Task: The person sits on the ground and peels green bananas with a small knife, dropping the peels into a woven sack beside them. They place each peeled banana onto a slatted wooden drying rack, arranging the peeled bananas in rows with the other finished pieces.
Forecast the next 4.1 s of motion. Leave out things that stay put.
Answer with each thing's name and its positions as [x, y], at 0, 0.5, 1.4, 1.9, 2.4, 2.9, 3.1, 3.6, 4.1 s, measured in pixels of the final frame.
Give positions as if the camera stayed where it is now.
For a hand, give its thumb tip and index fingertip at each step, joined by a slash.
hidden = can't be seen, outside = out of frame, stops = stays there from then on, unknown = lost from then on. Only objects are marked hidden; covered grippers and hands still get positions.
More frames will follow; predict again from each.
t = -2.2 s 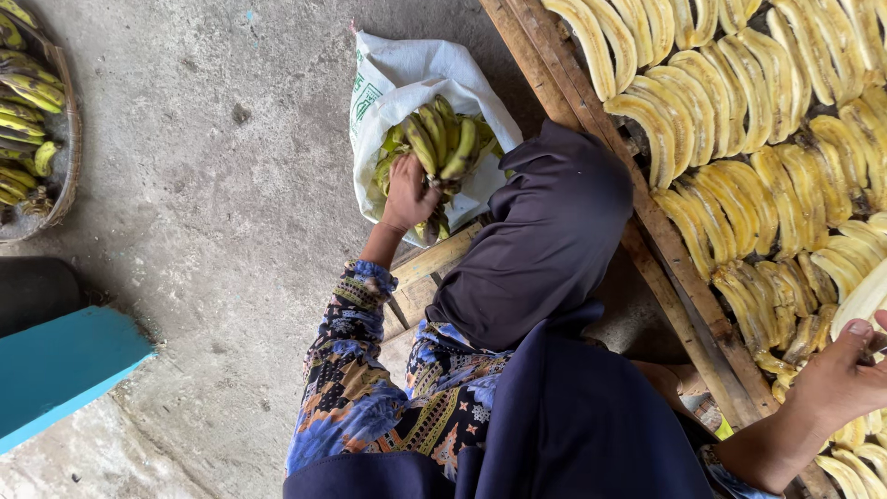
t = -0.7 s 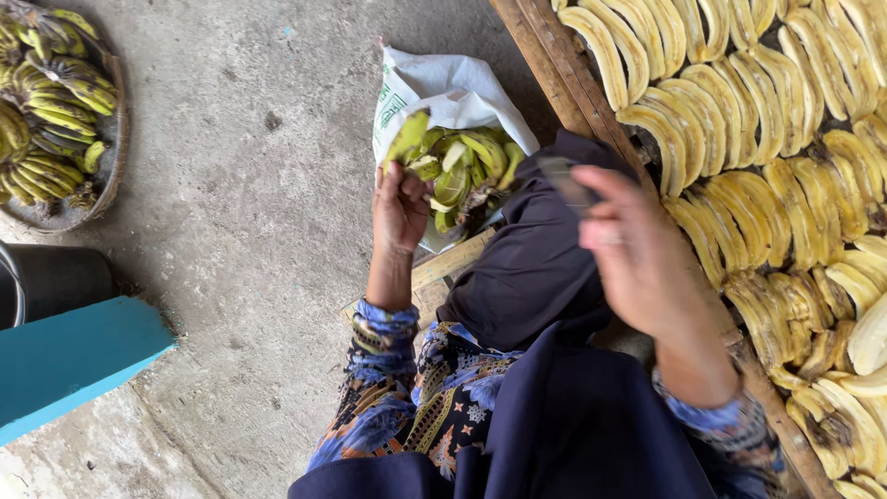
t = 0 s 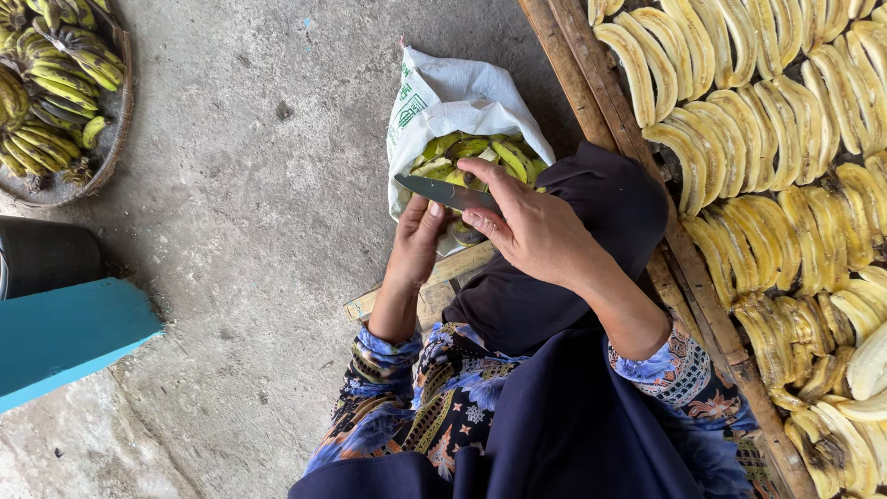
small knife: [450, 194] [421, 201] [425, 162] [421, 166] [435, 149] [487, 128] [467, 142] [418, 186] [421, 190]
green banana: [438, 202] [429, 208] [360, 202] [409, 178] [424, 184] [409, 186] [395, 185] [390, 148] [398, 155]
left hand: [438, 203]/[445, 181] [448, 208]/[436, 180] [314, 205]/[340, 164] [397, 166]/[417, 148] [397, 175]/[410, 149] [396, 179]/[371, 145] [360, 161]/[367, 138] [348, 138]/[358, 116] [351, 137]/[365, 119]
right hand: [471, 214]/[468, 161] [441, 220]/[450, 191] [439, 168]/[453, 167] [417, 197]/[435, 177] [448, 173]/[454, 164] [475, 138]/[479, 143] [463, 151]/[471, 153] [435, 202]/[418, 166] [436, 200]/[426, 162]

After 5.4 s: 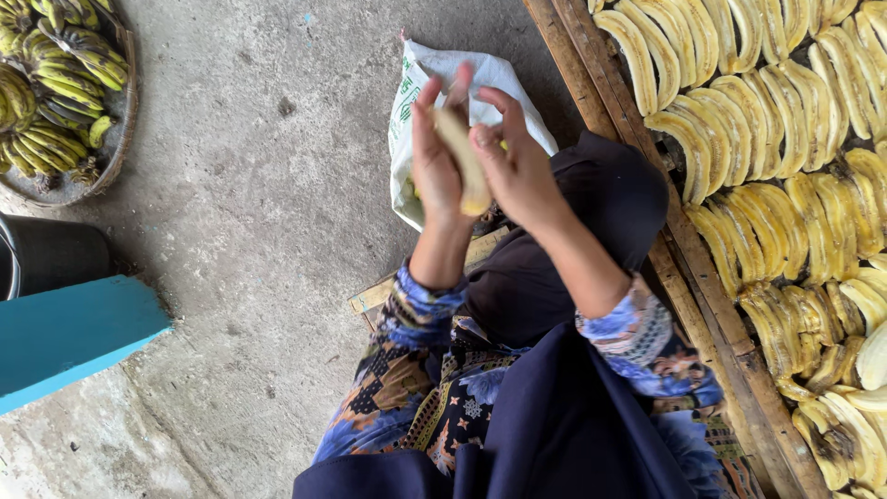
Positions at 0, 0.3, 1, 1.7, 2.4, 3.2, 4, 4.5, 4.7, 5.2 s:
small knife: [462, 97] [708, 93] [797, 213] [867, 306] [494, 219] [457, 127] [438, 164] [466, 151] [491, 110] [433, 158]
green banana: [464, 161] [663, 142] outside outside [865, 360] stops
green banana: hidden hidden [513, 150] [433, 161] [489, 210] [323, 196] [418, 172] [434, 178] [416, 182] [405, 156]
left hand: [411, 108]/[441, 72] [516, 90]/[556, 36] [556, 160]/[536, 143] [438, 176]/[427, 142] [508, 238]/[504, 198] [303, 216]/[271, 177] [406, 149]/[417, 133] [413, 160]/[427, 137] [412, 167]/[395, 138] [363, 136]/[365, 112]
right hand: [478, 133]/[488, 90] [670, 156]/[641, 125] outside [859, 296]/[830, 274] [511, 242]/[518, 195] [464, 143]/[482, 145] [429, 178]/[441, 169] [449, 152]/[465, 149] [465, 129]/[481, 132] [451, 174]/[445, 150]

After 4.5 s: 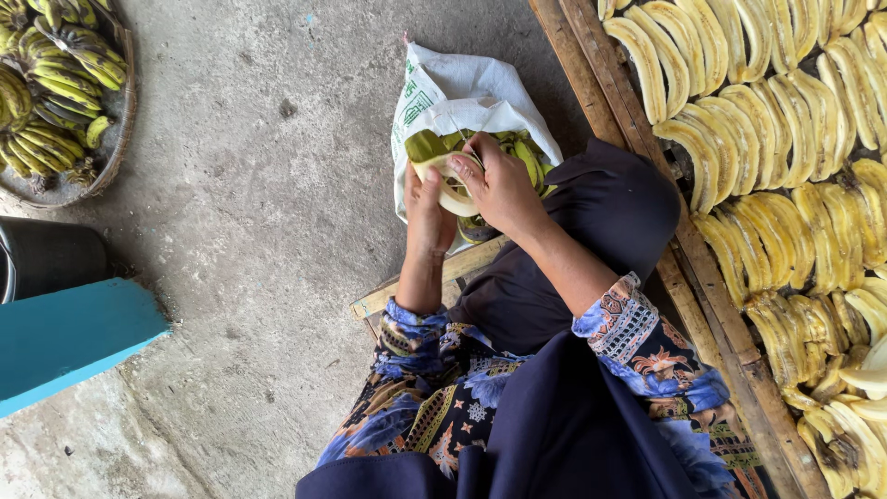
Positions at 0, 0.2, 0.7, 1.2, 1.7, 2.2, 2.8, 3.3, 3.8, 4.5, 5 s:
small knife: [471, 157] [497, 116] [439, 163] [429, 191] [429, 188] [437, 171] [486, 97] [734, 115] hidden hidden hidden
green banana: [438, 183] [420, 186] [408, 161] [393, 153] [421, 163] [440, 189] [463, 167] [682, 159] [810, 265] outside outside
left hand: [417, 164]/[431, 141] [416, 172]/[399, 142] [367, 140]/[369, 116] [346, 136]/[344, 120] [382, 135]/[395, 118] [410, 145]/[428, 137] [425, 118]/[454, 93] [506, 72]/[547, 41] [558, 175]/[534, 157] [555, 167]/[542, 145] [556, 166]/[537, 140]
right hand: [455, 158]/[470, 155] [472, 135]/[487, 138] [457, 179]/[450, 155] [447, 203]/[432, 165] [446, 200]/[436, 163] [459, 190]/[450, 157] [494, 142]/[491, 93] [718, 169]/[670, 149] outside outside outside

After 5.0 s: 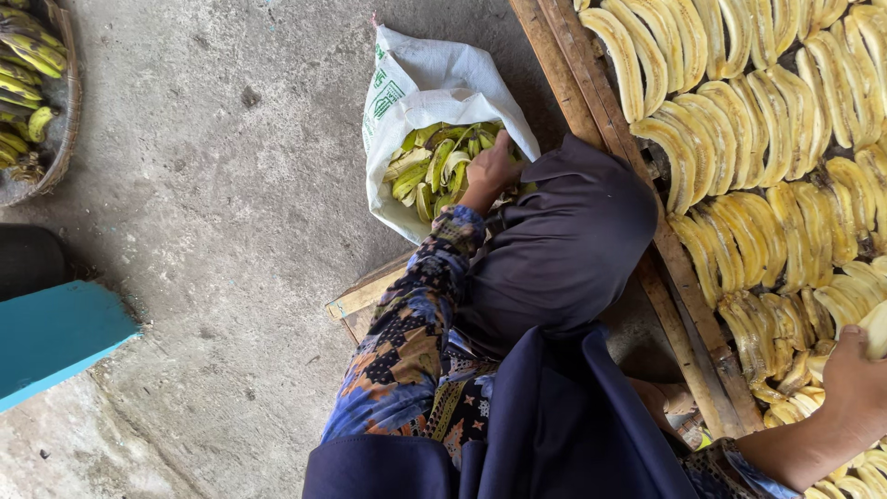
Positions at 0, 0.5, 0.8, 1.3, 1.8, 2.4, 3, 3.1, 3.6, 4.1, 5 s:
small knife: hidden hidden [546, 234] [486, 252] [423, 201] [427, 132] [414, 178] [418, 175] [453, 140] [490, 119] [398, 195]
green banana: [873, 330] [848, 340] [821, 352] stops
green banana: [499, 144] [428, 167] [453, 215] [480, 234] [432, 208] [295, 228] [384, 191] [387, 184] [403, 191] [393, 190] [350, 161]
left hand: [535, 156]/[515, 129] [431, 167]/[414, 149] [433, 196]/[461, 184] [472, 243]/[484, 215] [450, 208]/[436, 180] [296, 232]/[268, 184] [352, 178]/[372, 143] [357, 167]/[376, 134] [372, 162]/[402, 135] [382, 161]/[372, 128] [315, 136]/[315, 115]

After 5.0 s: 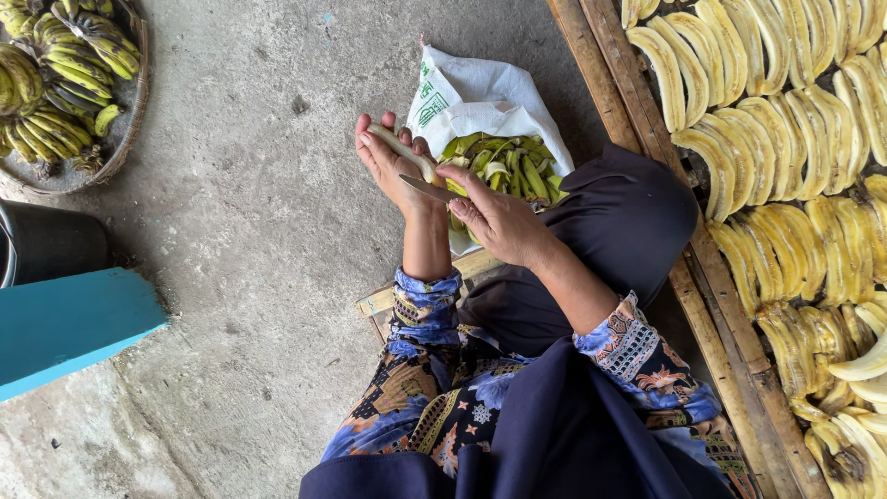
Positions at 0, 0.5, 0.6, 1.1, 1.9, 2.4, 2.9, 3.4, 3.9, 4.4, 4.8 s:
small knife: [439, 191] [437, 191] [435, 192] [440, 186] [451, 161] [664, 93] hidden hidden hidden [504, 242] [511, 221]
green banana: [403, 151] [408, 155] [412, 157] [438, 176] [450, 204] [611, 135] [693, 192] [784, 255] outside stops
green banana: hidden hidden hidden hidden hidden hidden hidden [490, 170] [488, 173] [495, 193] [494, 196]
left hand: [363, 136]/[363, 117] [362, 138]/[367, 118] [366, 139]/[374, 118] [410, 142]/[425, 123] [433, 157]/[459, 141] [543, 112]/[550, 39] [531, 178]/[542, 165] [495, 190]/[496, 173] [494, 178]/[487, 164] [465, 158]/[488, 159] [472, 179]/[498, 178]
right hand: [452, 204]/[442, 167] [454, 205]/[446, 170] [454, 206]/[446, 170] [454, 204]/[449, 168] [471, 185]/[464, 150] [615, 140]/[590, 109] outside/[875, 300] outside outside [511, 259]/[528, 195] [513, 235]/[542, 181]

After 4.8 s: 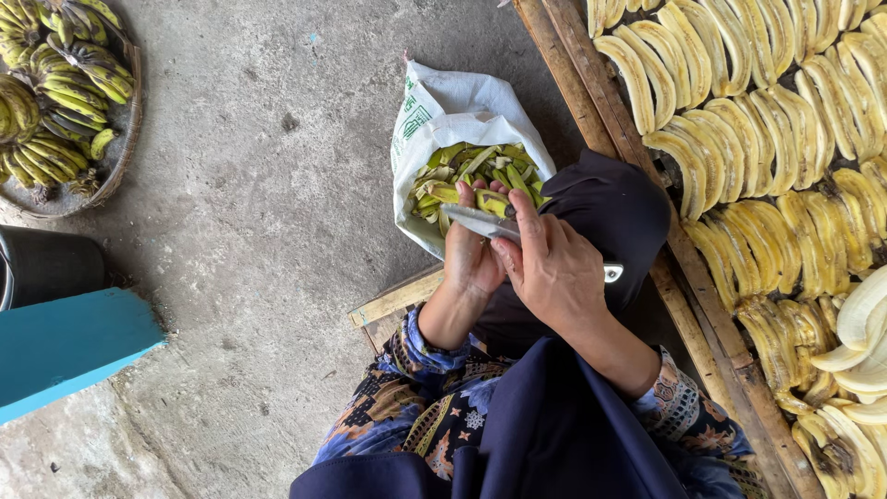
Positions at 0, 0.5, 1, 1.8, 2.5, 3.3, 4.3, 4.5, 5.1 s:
small knife: [492, 226] [444, 242] [447, 123] [473, 118] [494, 115] [434, 202] [433, 197] [438, 192] [438, 182]
green banana: [478, 202] [453, 193] [460, 231] [438, 187] [409, 196] [413, 160] [427, 182] [436, 196] [436, 221]
left hand: [456, 187]/[481, 186] [447, 186]/[474, 161] [461, 229]/[466, 205] [429, 181]/[444, 166] [398, 175]/[384, 152] [363, 136]/[367, 118] [377, 144]/[392, 136] [393, 150]/[411, 146] [421, 164]/[435, 162]
right hand: [495, 240]/[519, 186] [466, 251]/[478, 224] [470, 148]/[488, 131] [438, 172]/[450, 170] [473, 135]/[470, 142] [451, 209]/[439, 172] [450, 208]/[440, 172] [454, 206]/[444, 171] [459, 200]/[451, 173]

